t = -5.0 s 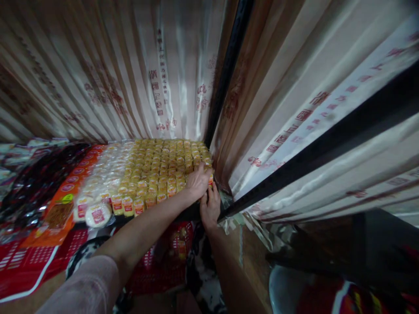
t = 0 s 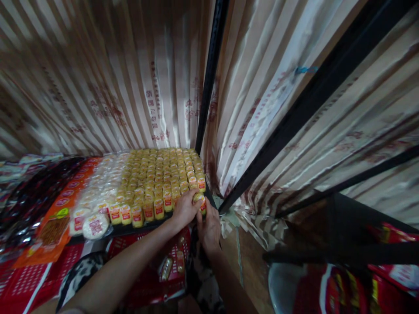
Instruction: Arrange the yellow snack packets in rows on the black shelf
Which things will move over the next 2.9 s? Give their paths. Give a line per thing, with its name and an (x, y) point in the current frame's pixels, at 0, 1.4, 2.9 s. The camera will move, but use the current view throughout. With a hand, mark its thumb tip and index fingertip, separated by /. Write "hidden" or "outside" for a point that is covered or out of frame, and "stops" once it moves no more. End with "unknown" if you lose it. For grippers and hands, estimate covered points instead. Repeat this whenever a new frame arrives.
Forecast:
yellow snack packet with red label: (200, 203) (203, 187) (201, 186)
left hand: (200, 200)/(200, 191) (198, 203)/(202, 195) (196, 208)/(198, 200)
right hand: (199, 209)/(205, 197) (204, 196)/(206, 190) (200, 193)/(206, 186)

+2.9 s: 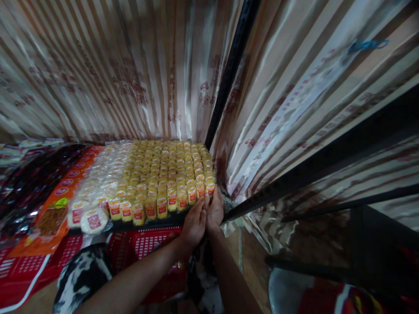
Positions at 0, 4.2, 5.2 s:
yellow snack packet with red label: hidden (183, 252) (203, 222)
left hand: (203, 211)/(206, 202) (176, 268)/(181, 253) (202, 232)/(200, 225)
right hand: (209, 194)/(215, 186) (231, 303)/(228, 295) (224, 258)/(217, 254)

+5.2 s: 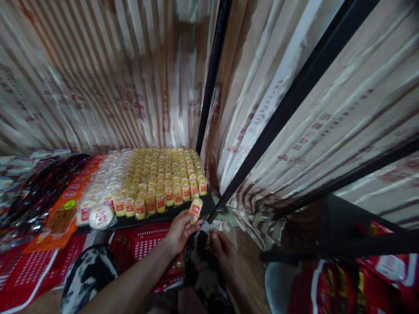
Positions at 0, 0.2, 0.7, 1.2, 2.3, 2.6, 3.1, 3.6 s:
yellow snack packet with red label: (195, 209) (193, 212) (193, 206) (199, 197) (206, 188) stops
left hand: (195, 216)/(194, 212) (192, 215)/(192, 211) (194, 206)/(194, 197) (199, 196)/(200, 189) (202, 201)/(206, 195) (199, 206)/(203, 203) (194, 209)/(200, 205) (192, 212)/(200, 209)
right hand: (213, 235)/(209, 236) (203, 218)/(206, 207) (194, 213)/(196, 202) (198, 204)/(205, 194) (201, 203)/(208, 191) (203, 201)/(207, 189) stops

